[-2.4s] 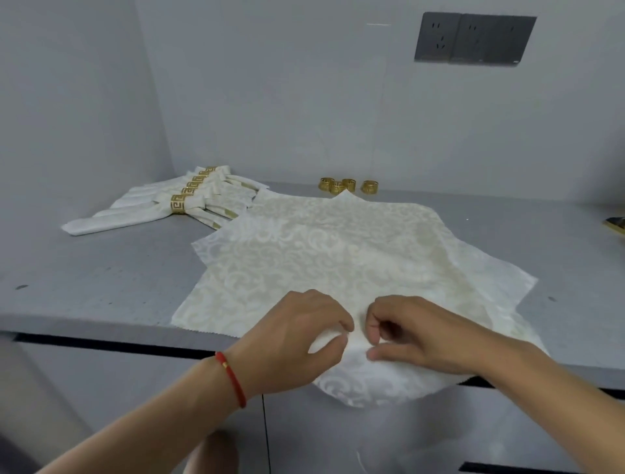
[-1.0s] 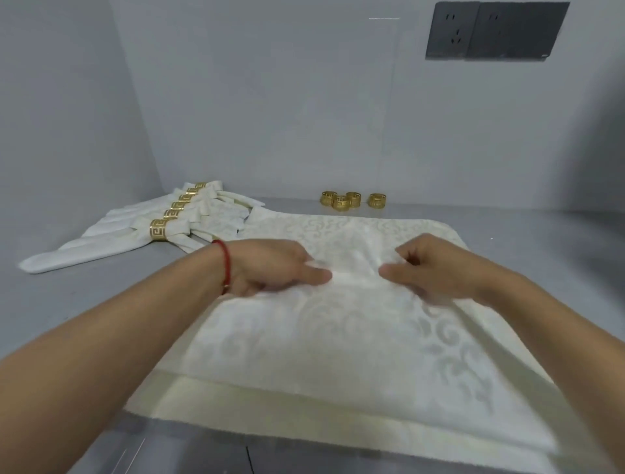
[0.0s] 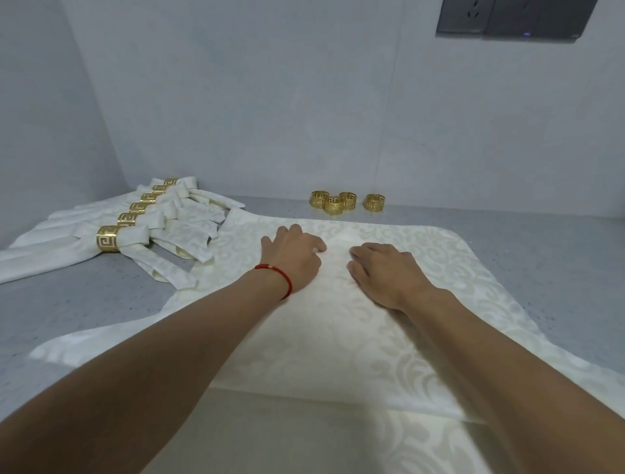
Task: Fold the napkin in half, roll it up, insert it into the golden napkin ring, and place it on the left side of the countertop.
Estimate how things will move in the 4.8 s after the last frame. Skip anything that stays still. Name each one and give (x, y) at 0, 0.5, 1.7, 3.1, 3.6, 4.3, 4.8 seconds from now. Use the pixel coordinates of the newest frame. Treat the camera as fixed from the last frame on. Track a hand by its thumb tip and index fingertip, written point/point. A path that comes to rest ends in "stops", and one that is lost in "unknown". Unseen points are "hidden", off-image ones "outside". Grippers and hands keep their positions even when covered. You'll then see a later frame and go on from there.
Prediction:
left hand: (309, 252)/(326, 244) (331, 249)/(346, 243) (335, 233)/(342, 237) (329, 244)/(336, 247) (314, 249)/(338, 252) (319, 246)/(331, 250) (312, 256)/(328, 264)
right hand: (355, 260)/(363, 271) (366, 237)/(370, 236) (356, 243)/(355, 246) (371, 246)/(368, 238) (377, 258)/(367, 256) (372, 259)/(368, 261) (384, 262)/(373, 259)

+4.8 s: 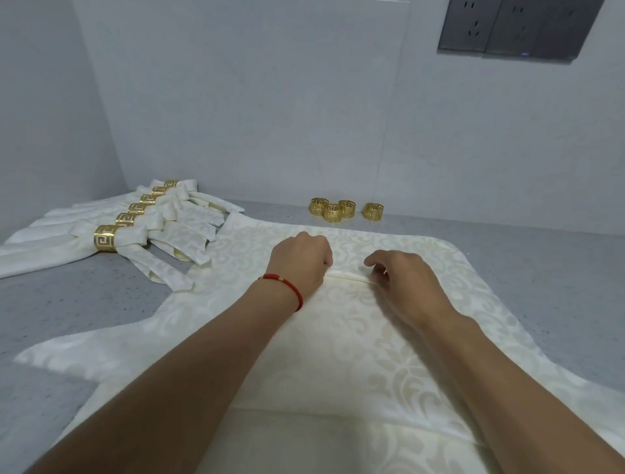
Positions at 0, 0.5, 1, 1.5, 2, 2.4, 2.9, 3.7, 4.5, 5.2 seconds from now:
white patterned cloth napkin: (337, 347) (338, 346) (336, 347) (339, 340) (339, 335) (338, 335) (338, 337) (341, 322) (336, 322) (341, 342)
left hand: (310, 262)/(326, 271) (298, 264)/(321, 269) (310, 271)/(320, 273) (296, 275)/(318, 277) (297, 270)/(310, 273) (304, 285)/(311, 275) (295, 283)/(306, 290) (302, 293)/(311, 294) (303, 304)/(313, 291) (278, 339)/(315, 318)
right hand: (381, 271)/(370, 268) (387, 279)/(374, 273) (381, 285)/(375, 290) (385, 290)/(374, 285) (378, 284)/(372, 280) (380, 287)/(367, 278) (383, 305)/(375, 304) (377, 293)/(370, 291) (369, 309)/(369, 307) (396, 351)/(379, 333)

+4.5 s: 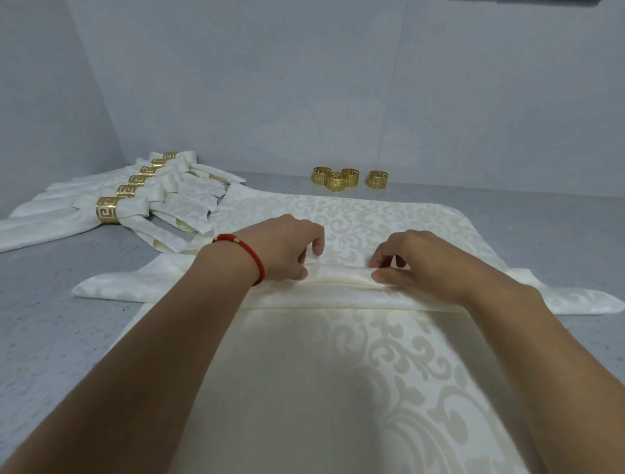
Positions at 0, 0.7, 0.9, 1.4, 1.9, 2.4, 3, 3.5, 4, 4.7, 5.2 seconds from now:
white patterned cloth napkin: (340, 286) (344, 304) (345, 309) (322, 307) (311, 299) (311, 304) (368, 301) (379, 320) (365, 314) (347, 319) (353, 319)
left hand: (307, 269)/(316, 257) (282, 302)/(318, 282) (293, 321)/(319, 288) (285, 329)/(310, 319) (305, 299)/(290, 296) (291, 309)/(293, 303) (324, 308)/(313, 310) (330, 308)/(309, 307) (323, 307)/(307, 297) (318, 309)/(308, 302) (344, 306)/(308, 313)
right hand: (373, 273)/(373, 272) (399, 311)/(382, 295) (397, 327)/(385, 310) (313, 274)/(318, 248) (312, 295)/(316, 262) (304, 302)/(314, 264) (330, 282)/(318, 262) (403, 291)/(410, 309) (387, 286)/(389, 275) (372, 304)/(395, 304) (374, 301)/(387, 299)

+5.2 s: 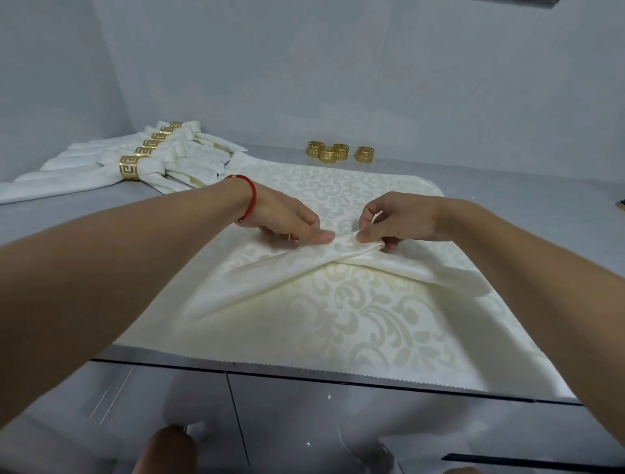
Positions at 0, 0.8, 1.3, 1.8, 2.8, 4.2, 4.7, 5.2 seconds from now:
white patterned cloth napkin: (340, 250) (340, 240) (340, 233) (345, 234) (311, 192) (307, 176) (308, 194) (307, 190)
golden napkin ring: (328, 154) (328, 154) (328, 154) (328, 154) (328, 154) (366, 177) (345, 199) (352, 196)
left hand: (333, 237)/(305, 244) (339, 240)/(329, 228) (334, 234)/(327, 227) (338, 239)/(343, 217) (283, 185)/(289, 180) (270, 190)/(263, 187) (283, 197)/(274, 196) (280, 197)/(271, 195)
right hand: (357, 239)/(367, 238) (351, 231)/(338, 233) (359, 228)/(350, 223) (352, 234)/(347, 232) (357, 167)/(351, 173) (370, 182)/(376, 175) (348, 217)/(344, 192) (354, 214)/(354, 186)

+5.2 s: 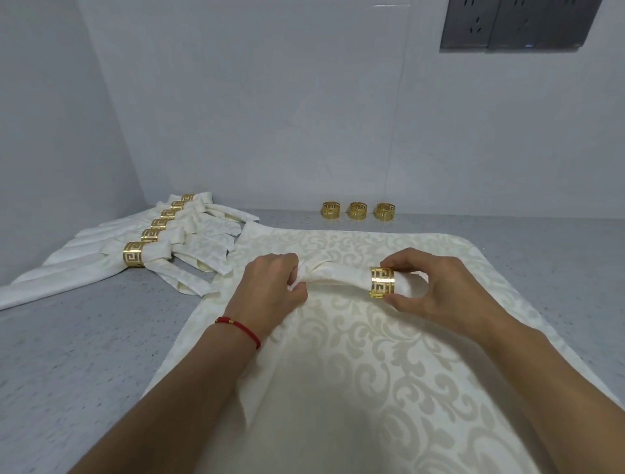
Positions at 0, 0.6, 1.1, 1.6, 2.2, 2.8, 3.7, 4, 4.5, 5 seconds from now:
white patterned cloth napkin: (327, 273) (337, 277) (339, 265) (348, 267) (347, 277) (329, 279) (342, 267) (346, 273) (323, 296) (322, 308)
golden napkin ring: (382, 281) (360, 276) (362, 263) (371, 267) (372, 272) (348, 272) (326, 270) (327, 276) (342, 293) (338, 303)
left hand: (296, 281)/(285, 284) (313, 289)/(318, 290) (316, 282)/(320, 282) (318, 272)/(324, 285) (341, 294)/(334, 271) (353, 279)/(346, 266) (333, 284)/(322, 260) (335, 295)/(323, 259) (324, 311)/(332, 274) (316, 300)/(311, 282)
right hand: (386, 301)/(383, 268) (360, 290)/(370, 263) (373, 259)/(364, 254) (370, 263)/(369, 262) (368, 273)/(372, 276) (357, 271)/(356, 273) (361, 258)/(364, 259) (368, 267)/(375, 276) (360, 267)/(386, 295) (378, 283)/(411, 312)

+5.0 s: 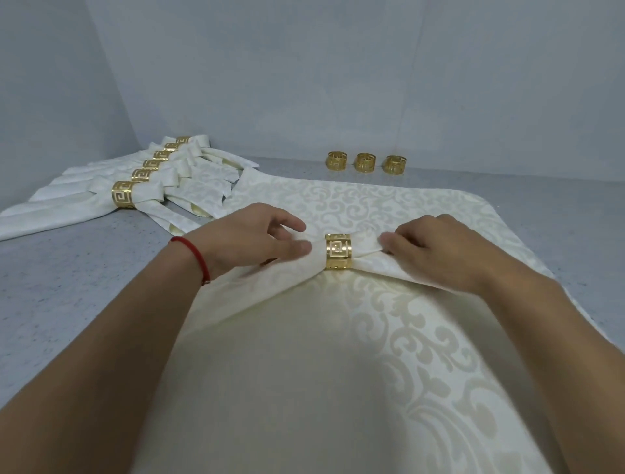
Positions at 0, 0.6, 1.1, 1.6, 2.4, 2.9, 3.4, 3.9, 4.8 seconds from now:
white patterned cloth napkin: (320, 254) (319, 263) (319, 258) (178, 227) (121, 211) (84, 214) stops
golden napkin ring: (338, 251) (339, 255) (338, 255) (203, 222) (106, 210) stops
white patterned cloth napkin: (356, 298) (356, 298) (356, 298) (356, 298) (356, 298) (356, 298) (356, 298) (412, 341) (485, 473)
left hand: (314, 246)/(310, 229) (320, 251)/(322, 234) (310, 245)/(295, 256) (164, 217)/(163, 223) (74, 197)/(74, 190) (203, 251)/(214, 245) (283, 272)/(279, 274) (278, 263)/(280, 263) outside/(441, 440)
right hand: (383, 232)/(416, 264) (341, 260)/(343, 241) (371, 241)/(372, 245) (235, 202)/(264, 220) (155, 198)/(158, 197) (355, 215)/(356, 214) (483, 255)/(475, 255) (510, 240)/(483, 239) (556, 301)/(551, 295)

